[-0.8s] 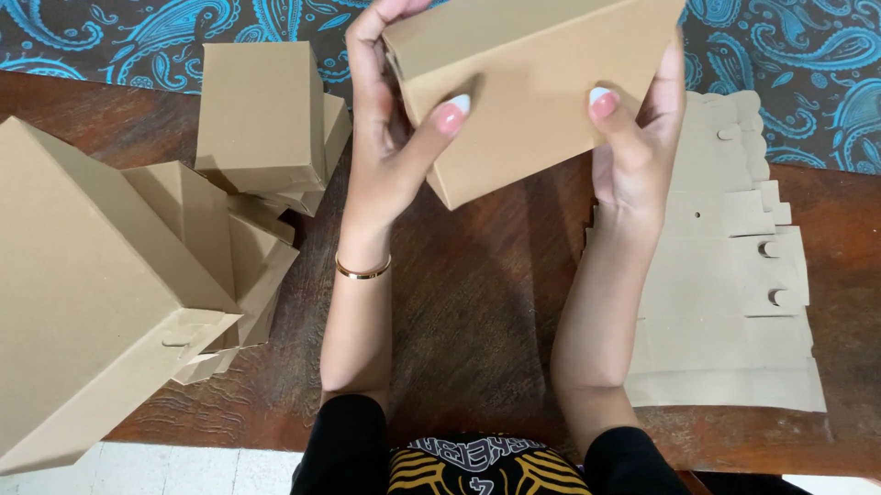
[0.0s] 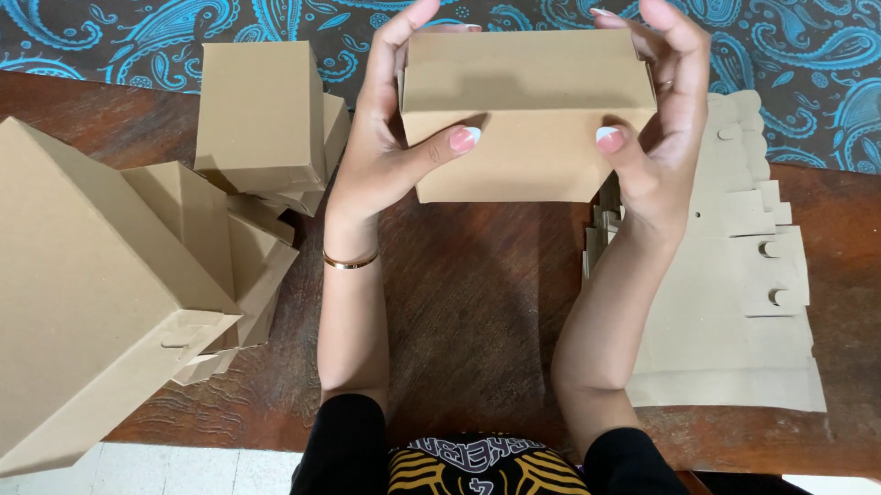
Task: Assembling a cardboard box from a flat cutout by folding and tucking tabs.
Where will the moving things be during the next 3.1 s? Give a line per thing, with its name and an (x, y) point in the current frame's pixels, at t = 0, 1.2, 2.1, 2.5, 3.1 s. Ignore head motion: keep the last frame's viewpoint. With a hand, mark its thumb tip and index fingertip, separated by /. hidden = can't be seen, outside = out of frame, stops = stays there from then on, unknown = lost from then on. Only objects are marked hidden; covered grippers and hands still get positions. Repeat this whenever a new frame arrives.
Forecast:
brown cardboard box with scalloped flap: (526, 113) (531, 109) (500, 77) (524, 78) (450, 71)
left hand: (474, 127)/(429, 5) (464, 165)/(420, 1) (360, 94)/(387, 113) (393, 71)/(389, 29) (355, 34)/outside
right hand: (608, 134)/(653, 8) (606, 172)/(692, 29) (598, 118)/(637, 27) (641, 81)/(604, 34) (548, 74)/(574, 9)

